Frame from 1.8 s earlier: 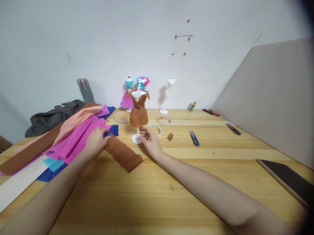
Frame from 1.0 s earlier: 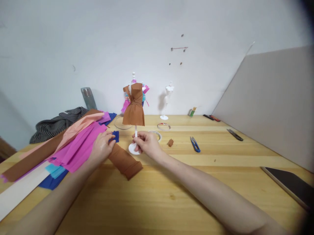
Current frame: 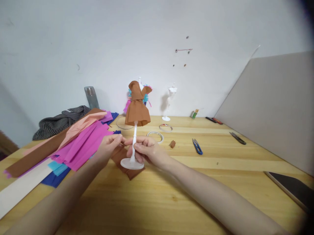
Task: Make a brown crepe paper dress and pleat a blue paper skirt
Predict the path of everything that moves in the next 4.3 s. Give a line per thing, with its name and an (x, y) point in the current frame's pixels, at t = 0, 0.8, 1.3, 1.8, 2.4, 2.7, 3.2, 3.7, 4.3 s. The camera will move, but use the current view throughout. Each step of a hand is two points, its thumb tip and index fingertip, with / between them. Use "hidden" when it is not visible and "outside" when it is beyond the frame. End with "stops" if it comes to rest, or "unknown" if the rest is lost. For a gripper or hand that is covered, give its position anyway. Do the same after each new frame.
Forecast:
small white mannequin in brown paper dress: (137, 116) (129, 125) (111, 123) (112, 116) (119, 118) (119, 118) (123, 122) (123, 125) (127, 128)
blue thread snips: (197, 147) (197, 147) (197, 147) (197, 147) (196, 148) (183, 125) (171, 121) (142, 146) (141, 145)
left hand: (125, 137)/(127, 145) (133, 144)/(135, 146) (124, 135)/(124, 138) (121, 134)/(124, 137) (127, 140)/(131, 144) (126, 140)/(129, 144) (125, 142)/(129, 146) (131, 147)/(134, 152) (135, 150)/(137, 154)
right hand: (133, 145)/(126, 146) (128, 153)/(128, 160) (145, 129)/(146, 131) (189, 143)/(193, 144) (190, 144)/(193, 143) (177, 124)/(180, 126) (174, 117)/(163, 129) (149, 139)/(151, 154) (145, 138)/(148, 151)

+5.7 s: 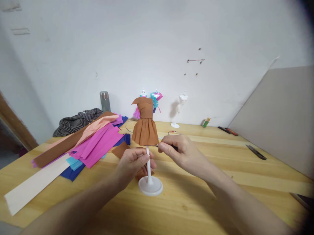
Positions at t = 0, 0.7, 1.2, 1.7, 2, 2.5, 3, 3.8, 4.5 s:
right hand: (158, 143)/(169, 157) (158, 143)/(170, 157) (157, 144)/(169, 157) (157, 144)/(172, 155) (157, 145)/(172, 156) (158, 144)/(169, 158) (157, 146)/(167, 156) (156, 149)/(164, 159) (157, 144)/(161, 158)

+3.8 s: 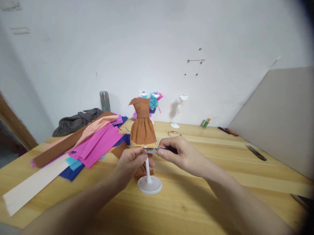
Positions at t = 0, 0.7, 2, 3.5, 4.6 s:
small white mannequin in brown paper dress: (144, 134) (142, 133) (143, 134) (142, 135) (137, 131)
left hand: (151, 154)/(151, 158) (151, 153)/(149, 157) (148, 154)/(148, 159) (148, 154)/(148, 160) (143, 147)/(144, 148)

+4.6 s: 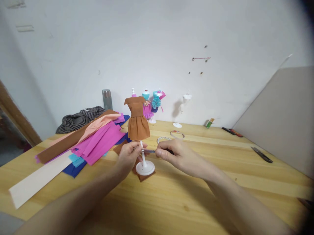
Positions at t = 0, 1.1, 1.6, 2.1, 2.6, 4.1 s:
small white mannequin in brown paper dress: (139, 129) (144, 132) (145, 134) stops
left hand: (145, 146)/(146, 147) (147, 151)/(150, 156) stops

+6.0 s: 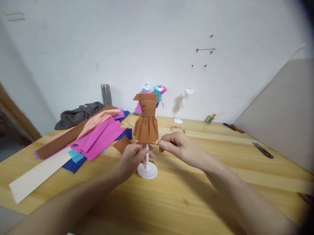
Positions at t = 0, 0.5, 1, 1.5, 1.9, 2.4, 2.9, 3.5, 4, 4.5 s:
right hand: (158, 142)/(164, 155) (157, 142)/(166, 155) (158, 144)/(167, 156) (157, 142)/(165, 155) (157, 144)/(166, 156) (158, 143)/(165, 155) (158, 144)/(167, 155) (154, 144)/(159, 157) stops

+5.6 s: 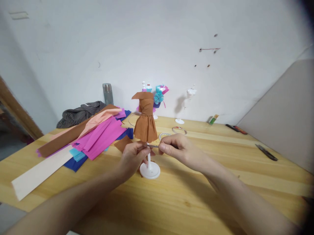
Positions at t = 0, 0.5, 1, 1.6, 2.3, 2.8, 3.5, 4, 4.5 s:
small white mannequin in brown paper dress: (146, 129) (146, 129) (146, 129) (146, 130) (143, 120) (160, 113) (154, 117) stops
blue thread snips: (158, 146) (158, 145) (158, 147) (158, 145) (183, 153) (174, 151) (174, 151) (178, 154) (179, 151)
left hand: (150, 149)/(152, 154) (150, 149)/(151, 153) (151, 149)/(152, 153) (150, 149)/(151, 154) (150, 137)/(150, 141) (161, 124)/(160, 124) (155, 126)/(155, 126) (156, 127)/(156, 128) (143, 122)/(145, 121)
right hand: (157, 145)/(162, 158) (158, 143)/(162, 156) (158, 146)/(162, 158) (158, 144)/(163, 157) (180, 152)/(192, 158) (173, 156)/(179, 157) (173, 156)/(177, 157) (175, 156)/(175, 156) (182, 113)/(177, 115)

